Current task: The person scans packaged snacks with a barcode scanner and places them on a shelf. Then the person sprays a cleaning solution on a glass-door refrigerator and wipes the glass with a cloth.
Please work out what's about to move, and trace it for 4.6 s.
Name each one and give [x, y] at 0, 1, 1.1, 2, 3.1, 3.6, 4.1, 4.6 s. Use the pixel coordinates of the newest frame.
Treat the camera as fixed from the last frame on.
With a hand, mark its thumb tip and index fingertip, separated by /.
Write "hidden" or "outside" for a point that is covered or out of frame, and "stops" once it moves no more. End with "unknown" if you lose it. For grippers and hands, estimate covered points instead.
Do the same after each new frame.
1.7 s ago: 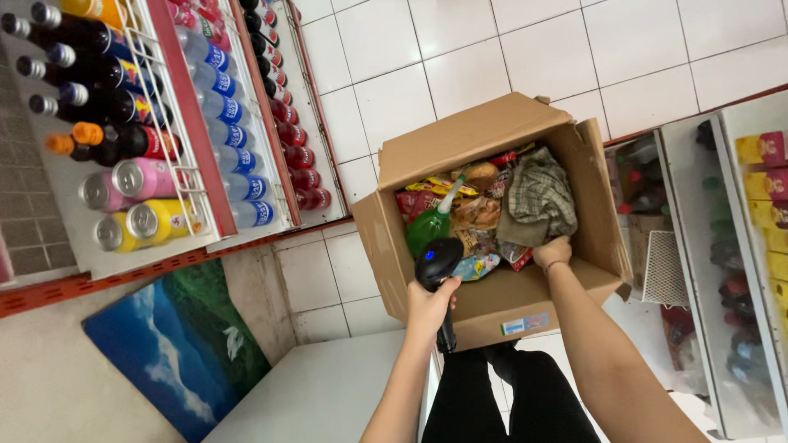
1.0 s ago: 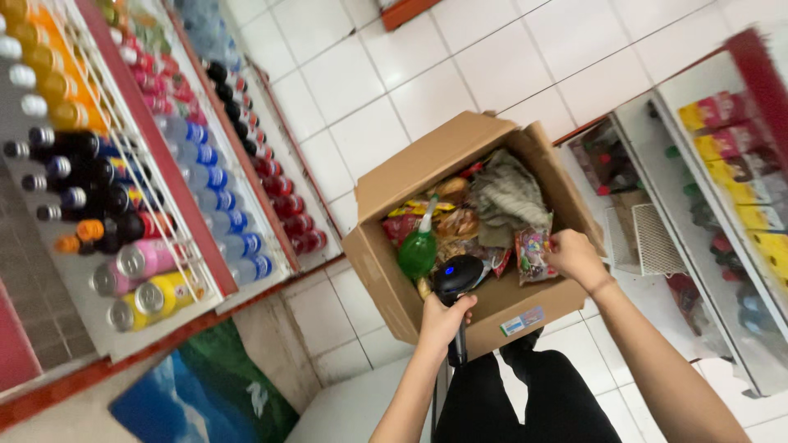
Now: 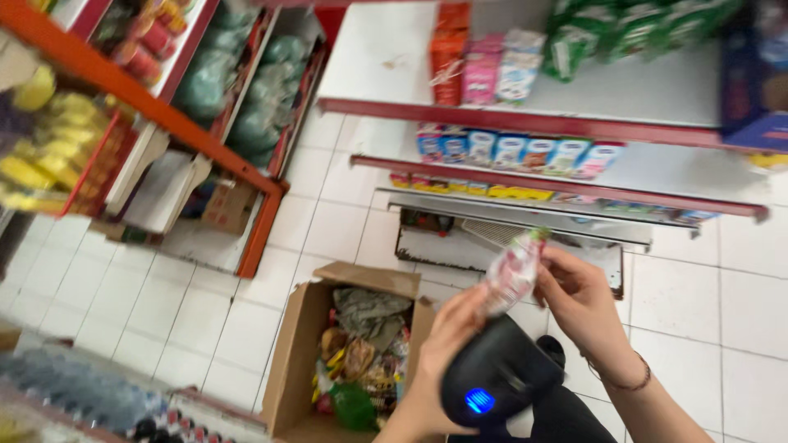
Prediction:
black barcode scanner: [495, 373] outside outside outside outside outside outside outside
red and white mini jelly bag: [515, 272] outside outside outside outside outside outside outside
left hand: [490, 416]/[486, 334] outside outside outside outside outside outside outside
right hand: [536, 272]/[523, 258] outside outside outside outside outside outside outside

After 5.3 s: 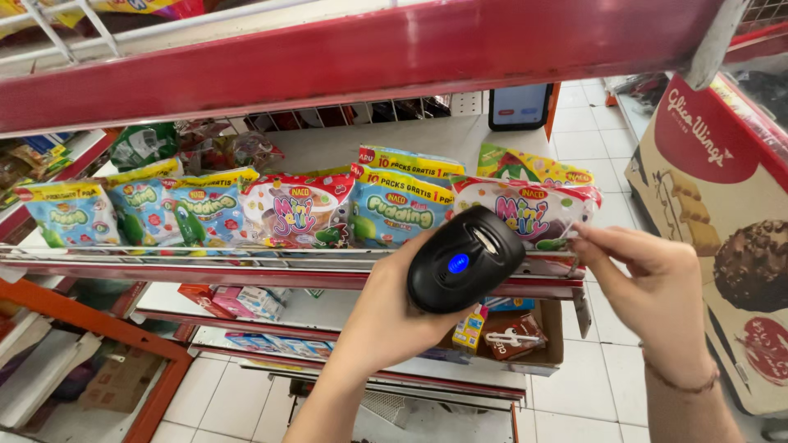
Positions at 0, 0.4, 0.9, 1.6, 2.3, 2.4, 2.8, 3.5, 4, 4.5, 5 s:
black barcode scanner: [464, 258] [453, 251] [454, 252] [434, 294] outside outside outside outside outside outside outside
left hand: [473, 303]/[459, 228] [471, 292]/[455, 234] [473, 290]/[453, 238] [463, 324]/[435, 276] outside outside outside outside outside outside outside
right hand: [580, 246]/[577, 226] [582, 246]/[571, 231] [583, 267]/[590, 228] [595, 290]/[603, 259] outside outside outside outside outside outside outside

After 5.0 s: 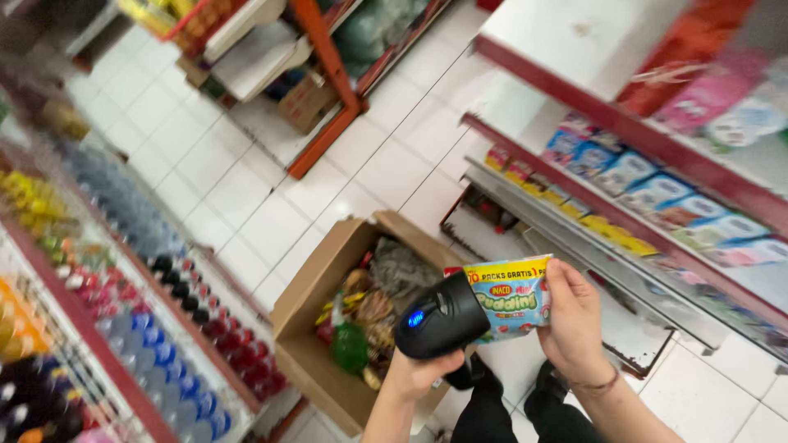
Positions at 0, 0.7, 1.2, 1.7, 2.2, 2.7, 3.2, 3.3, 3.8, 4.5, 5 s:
black barcode scanner: [441, 317] outside outside outside outside outside hidden hidden hidden outside [620, 343]
blue and yellow pudding bag: [505, 299] outside outside outside outside outside hidden hidden hidden hidden hidden
left hand: [462, 358]/[455, 322] outside outside outside outside outside unknown
right hand: [551, 263]/[536, 261] [738, 378]/[718, 345] outside outside outside outside unknown

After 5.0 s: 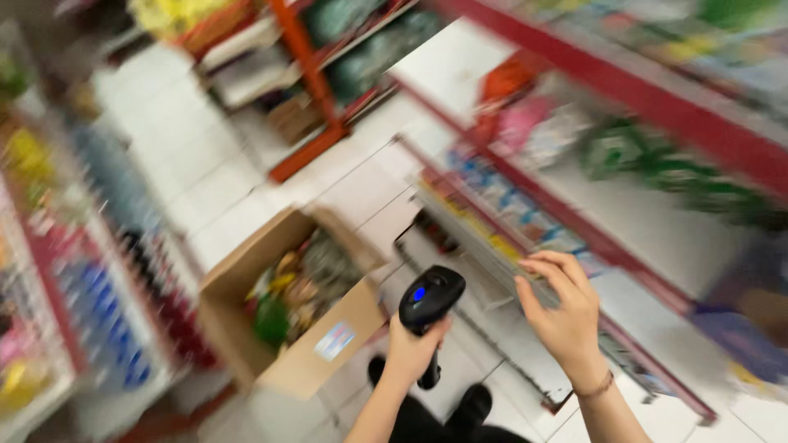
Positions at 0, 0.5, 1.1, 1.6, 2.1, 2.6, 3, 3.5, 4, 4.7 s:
black barcode scanner: [430, 298] [274, 333] [245, 328] [252, 333] [238, 296] [264, 273] [314, 273] [462, 341] [582, 424] outside
red and white mini jelly bag: hidden [303, 297] [329, 320] [306, 308] [255, 273] [314, 263] [382, 267] [533, 292] [657, 323] [654, 328]
left hand: [449, 320]/[444, 319] [290, 337]/[289, 345] [255, 332]/[254, 341] [262, 337]/[261, 344] [242, 314]/[249, 277] [267, 299]/[279, 245] [327, 299]/[333, 278] [478, 380]/[456, 310] outside/[569, 398] outside/[629, 413]
right hand: [520, 281]/[526, 262] [340, 298]/[339, 286] [347, 322]/[350, 324] [324, 315]/[324, 315] [277, 255]/[272, 259] [354, 270]/[345, 278] [401, 298]/[405, 269] [549, 326]/[542, 308] [659, 356]/[674, 332] [647, 379]/[661, 351]

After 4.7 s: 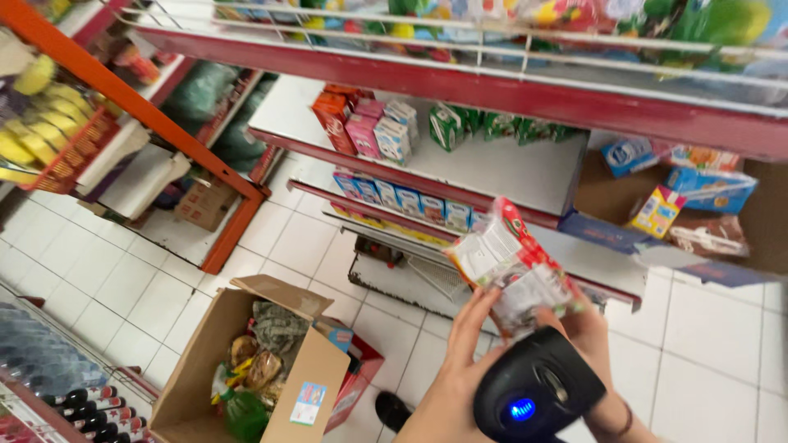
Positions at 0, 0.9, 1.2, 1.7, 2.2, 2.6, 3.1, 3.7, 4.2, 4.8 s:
black barcode scanner: [536, 388] [338, 258] [277, 65] [306, 29] [313, 18] [310, 26] [271, 126] [296, 378] [216, 436] [199, 423]
red and white mini jelly bag: [513, 271] [429, 196] [402, 10] outside outside outside outside hidden hidden hidden
left hand: [519, 420]/[512, 356] [396, 287]/[362, 212] [329, 121]/[287, 16] [315, 92]/[317, 5] [309, 77]/outside [310, 79]/[322, 6] [303, 169]/[300, 132] [323, 387]/[320, 388] [248, 434]/[245, 435] [220, 423]/[220, 428]
right hand: [541, 313]/[543, 283] [477, 235]/[491, 195] [452, 67]/[476, 23] [410, 31]/outside [411, 24]/outside [413, 31]/[424, 16] [370, 118]/[371, 97] [333, 333]/[331, 325] [287, 373]/[283, 365] [287, 344]/[271, 342]

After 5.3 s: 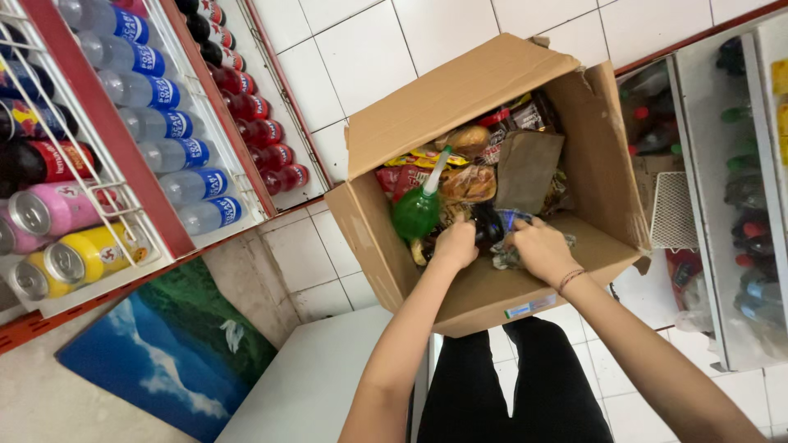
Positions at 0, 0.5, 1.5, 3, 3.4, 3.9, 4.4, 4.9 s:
black barcode scanner: [485, 226] [471, 244] [471, 244] hidden hidden hidden hidden hidden
green spray bottle: [416, 212] [424, 200] [660, 350] outside outside outside outside outside
left hand: [472, 251]/[468, 234] [438, 200]/[412, 181] [747, 339]/[713, 328] outside outside unknown
right hand: [523, 250]/[508, 251] [526, 255]/[509, 250] [668, 428]/[687, 299] outside outside outside unknown

